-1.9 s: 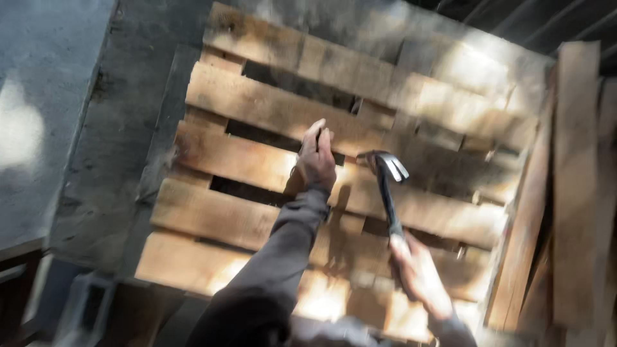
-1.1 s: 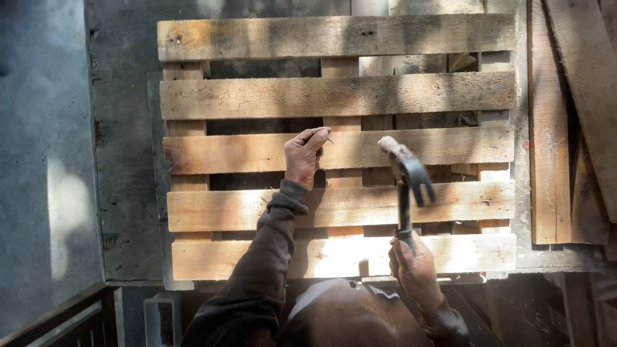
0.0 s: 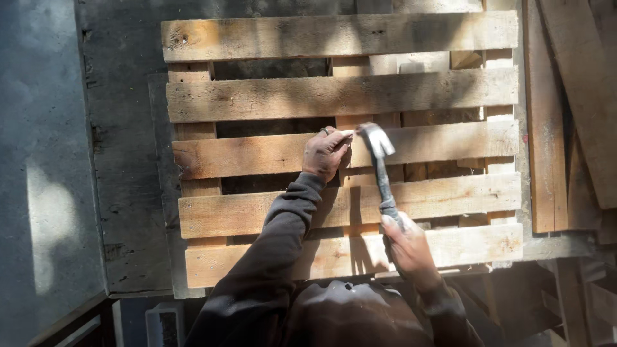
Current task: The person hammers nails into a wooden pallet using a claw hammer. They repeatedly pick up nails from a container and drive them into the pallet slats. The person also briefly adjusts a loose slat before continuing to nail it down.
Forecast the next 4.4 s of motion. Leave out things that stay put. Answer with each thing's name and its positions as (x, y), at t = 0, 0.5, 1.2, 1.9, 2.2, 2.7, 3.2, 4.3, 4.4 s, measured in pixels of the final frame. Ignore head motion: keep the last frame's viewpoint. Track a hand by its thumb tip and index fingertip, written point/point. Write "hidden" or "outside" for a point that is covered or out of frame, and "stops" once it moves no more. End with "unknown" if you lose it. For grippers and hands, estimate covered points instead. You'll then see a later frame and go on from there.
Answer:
claw hammer: (383, 181) (414, 155) (407, 170) (402, 182) (412, 193) (397, 198) (415, 190) (415, 182) (595, 205)
handful of nails: hidden (294, 113) (300, 114) (337, 156) (331, 169) hidden hidden hidden hidden
left hand: (349, 139)/(349, 128) (301, 108)/(297, 106) (306, 105)/(304, 107) (327, 140)/(334, 137) (330, 146)/(328, 149) (354, 149)/(353, 145) (361, 153)/(360, 146) (315, 159)/(316, 150) (315, 158)/(317, 150)
right hand: (390, 222)/(385, 231) (433, 210)/(427, 225) (608, 254)/(563, 240) (404, 216)/(400, 226) (410, 234)/(403, 237) (403, 234)/(402, 239) (416, 232)/(411, 237) (433, 212)/(427, 223) (579, 227)/(548, 226)

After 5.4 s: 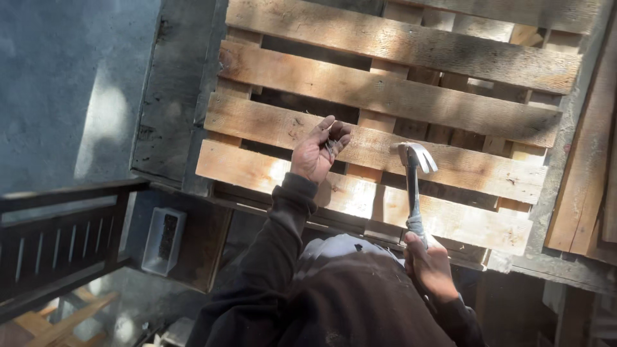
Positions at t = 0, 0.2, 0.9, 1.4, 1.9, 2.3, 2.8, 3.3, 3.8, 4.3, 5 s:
claw hammer: (414, 193) (415, 206) (391, 221) (429, 225) outside (559, 301) (588, 230) (430, 205) (394, 211) (389, 218) (378, 223)
handful of nails: (331, 147) (331, 155) (349, 138) (346, 127) (342, 116) (340, 108) (340, 102) (339, 131) (338, 161) (333, 173) hidden
steel nail: hidden hidden (361, 128) (386, 144) (384, 152) (384, 152) (384, 152) hidden hidden hidden hidden
left hand: (323, 125)/(331, 120) (328, 132)/(335, 131) (364, 139)/(364, 136) (388, 148)/(389, 143) (360, 111)/(362, 97) (343, 102)/(344, 88) (346, 98)/(345, 88) (346, 95)/(349, 85) (337, 145)/(341, 147) (344, 158)/(340, 159) (371, 166)/(371, 160)
right hand: (411, 235)/(409, 247) (405, 244)/(400, 248) (375, 255)/(369, 262) (395, 261)/(389, 257) (439, 293)/(421, 275) outside/(501, 330) (479, 296)/(453, 276) (403, 259)/(395, 257) (374, 250)/(370, 253) (371, 253)/(369, 263) (360, 254)/(359, 259)

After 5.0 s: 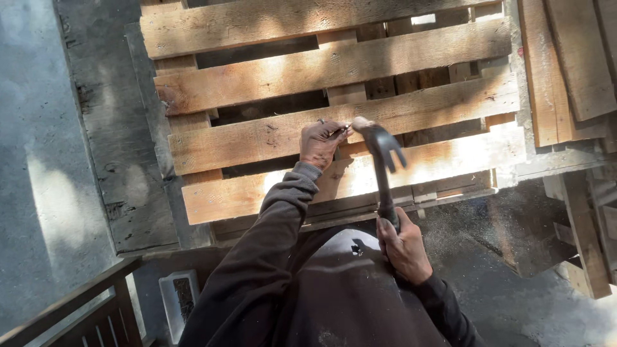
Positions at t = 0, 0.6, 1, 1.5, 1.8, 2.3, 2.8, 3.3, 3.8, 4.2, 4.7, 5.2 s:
claw hammer: (383, 183) (393, 172) (563, 266) (542, 271) (381, 185) (396, 231) (385, 220) (384, 218) (390, 223) outside outside hidden
steel nail: hidden hidden hidden hidden hidden (357, 169) (348, 156) (358, 169) (351, 177) stops
left hand: (350, 134)/(348, 129) (302, 95)/(300, 92) (292, 98)/(292, 97) (297, 96)/(296, 97) (305, 95)/(303, 99) (354, 166)/(355, 160) (337, 150)/(340, 146) (356, 170)/(356, 162) (310, 139)/(304, 127) stops
right hand: (380, 219)/(380, 225) (402, 214)/(399, 226) (440, 216)/(421, 217) (438, 227)/(427, 222) (377, 220)/(375, 222) (383, 260)/(380, 261) (381, 254)/(378, 261) (380, 259)/(378, 266) (390, 262)/(390, 269) (452, 303)/(452, 278) (505, 280)/(483, 267) (563, 302)/(525, 283)

